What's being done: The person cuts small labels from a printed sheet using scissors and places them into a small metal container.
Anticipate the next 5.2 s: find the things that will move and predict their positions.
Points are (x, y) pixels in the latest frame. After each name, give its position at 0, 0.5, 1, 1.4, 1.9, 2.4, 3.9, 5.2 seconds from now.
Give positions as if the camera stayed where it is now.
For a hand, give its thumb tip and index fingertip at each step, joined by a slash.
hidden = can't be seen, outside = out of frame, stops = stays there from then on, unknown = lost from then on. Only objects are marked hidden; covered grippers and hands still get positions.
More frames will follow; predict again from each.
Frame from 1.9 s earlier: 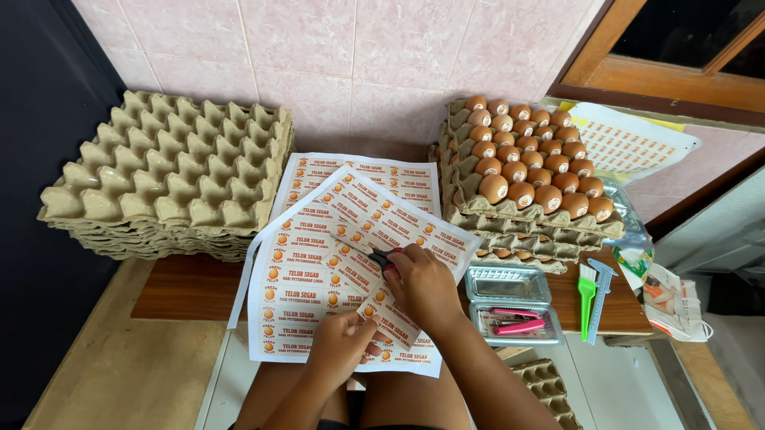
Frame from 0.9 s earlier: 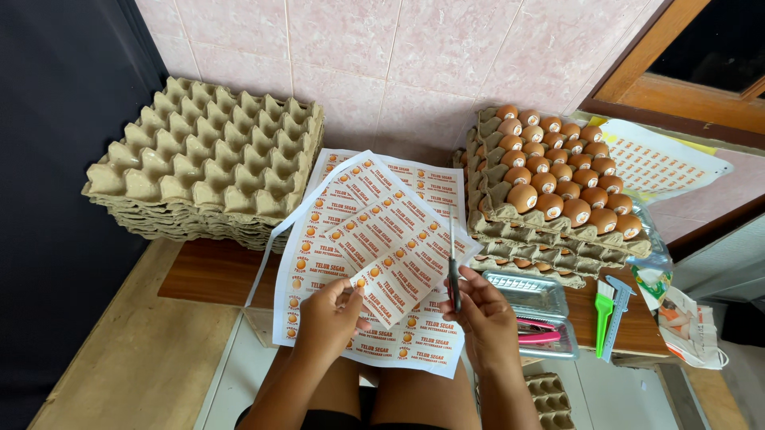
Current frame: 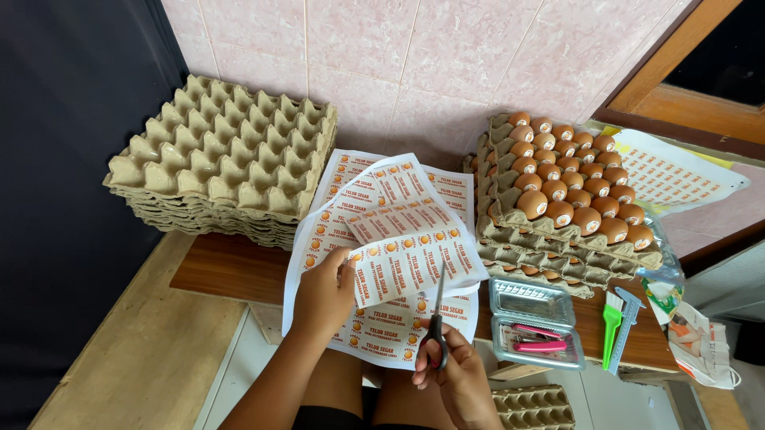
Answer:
black and pink scissors: (436, 320) (389, 348) (386, 369) (389, 359) (401, 319) (405, 325) (398, 336) (399, 335)
partly cut printed label sheet: (406, 233) (402, 236) (395, 235) (394, 237) (386, 218) (390, 221) (406, 239) (404, 238)
left hand: (350, 265)/(356, 262) (375, 304)/(338, 267) (358, 298)/(349, 277) (358, 300)/(339, 273) (360, 278)/(346, 253) (362, 283)/(351, 257) (377, 303)/(368, 272) (377, 303)/(365, 272)
right hand: (431, 343)/(421, 324) (383, 375)/(373, 354) (384, 395)/(372, 382) (387, 382)/(376, 374) (402, 339)/(389, 334) (405, 346)/(389, 335) (401, 360)/(384, 351) (404, 355)/(386, 351)

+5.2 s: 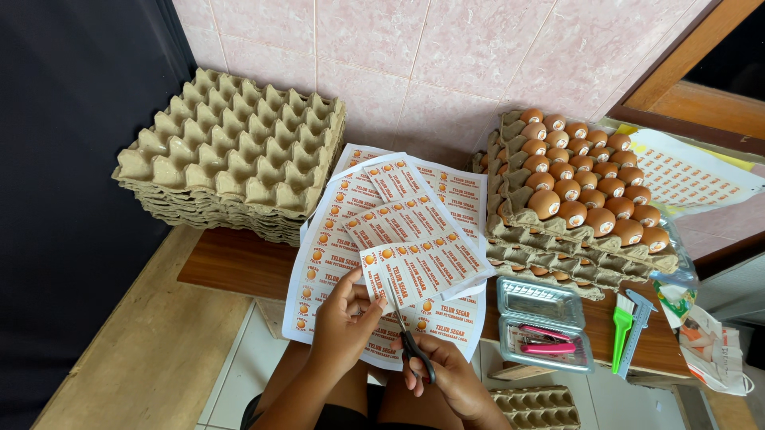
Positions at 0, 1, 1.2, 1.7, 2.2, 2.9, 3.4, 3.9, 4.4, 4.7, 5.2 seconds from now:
left hand: (384, 302)/(372, 270) (382, 301)/(373, 270) (381, 301)/(372, 271) (379, 293)/(374, 270) (380, 293)/(375, 267) (383, 295)/(378, 267) (381, 293)/(366, 254) (383, 296)/(361, 250) (383, 296)/(366, 254) stops

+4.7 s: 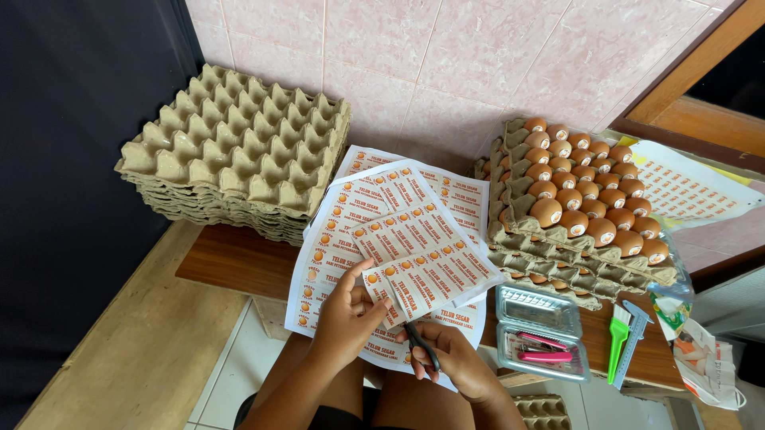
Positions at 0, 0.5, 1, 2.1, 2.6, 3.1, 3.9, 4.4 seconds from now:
left hand: (389, 302)/(372, 260) (388, 302)/(371, 261) (382, 294)/(370, 263) (386, 297)/(377, 265) (386, 297)/(376, 265) (386, 300)/(378, 269) (389, 301)/(381, 270) (392, 305)/(384, 272)

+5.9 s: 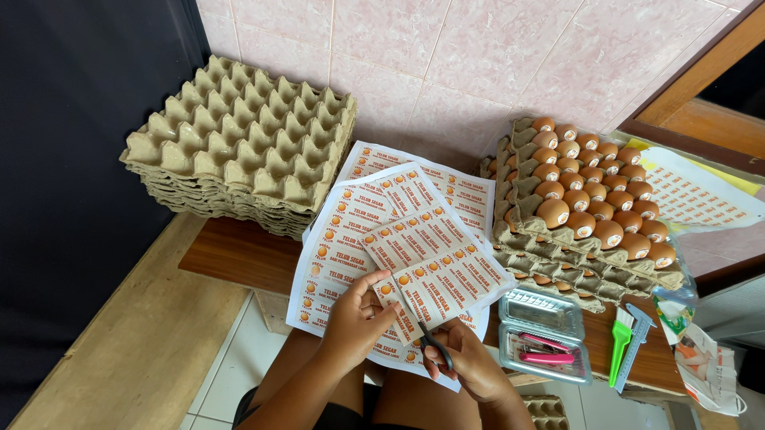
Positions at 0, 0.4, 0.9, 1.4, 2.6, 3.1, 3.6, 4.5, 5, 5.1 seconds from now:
right hand: (423, 349)/(417, 334) (424, 347)/(434, 368) (422, 345)/(419, 341) (422, 346)/(439, 373) stops

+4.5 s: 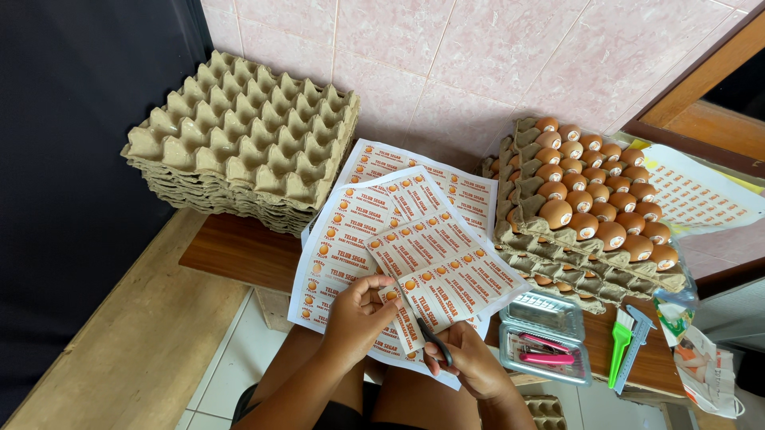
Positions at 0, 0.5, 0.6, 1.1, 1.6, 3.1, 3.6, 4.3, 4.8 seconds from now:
right hand: (422, 345)/(434, 373) (419, 347)/(438, 377) (419, 347)/(439, 377) (422, 348)/(434, 379) (431, 353)/(420, 349) (425, 347)/(438, 369) stops

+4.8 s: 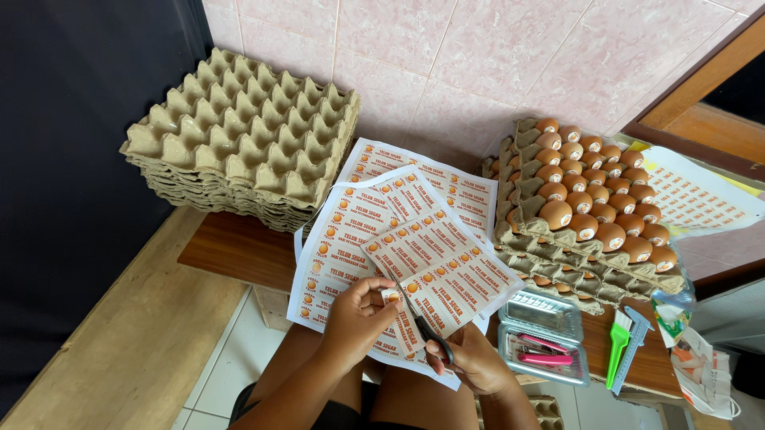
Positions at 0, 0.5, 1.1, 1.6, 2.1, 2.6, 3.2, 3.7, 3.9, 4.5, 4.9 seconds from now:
black and pink scissors: (421, 322) (421, 321) (429, 356) (443, 282) (433, 268) stops
small single printed label: (403, 318) (403, 315) (389, 299) (392, 277) (411, 255) (452, 250) (472, 293) (530, 310) (547, 320) (543, 343) (541, 356)
left hand: (400, 305)/(397, 288) (400, 301)/(396, 286) (380, 285)/(371, 269) (378, 261)/(382, 252) (389, 265)/(392, 233) (426, 280)/(429, 263) (471, 296)/(470, 277) (501, 301)/(512, 292) (518, 313)/(534, 308) (492, 355)/(505, 363) (493, 357)/(503, 363)
right hand: (425, 344)/(440, 369) (425, 343)/(439, 368) (421, 376)/(437, 363) (457, 305)/(459, 290) (446, 266)/(440, 257) (458, 272)/(461, 275) (481, 286)/(480, 290) (555, 327)/(545, 327) (574, 361)/(573, 349) (546, 362)/(543, 346) (559, 364)/(557, 346)

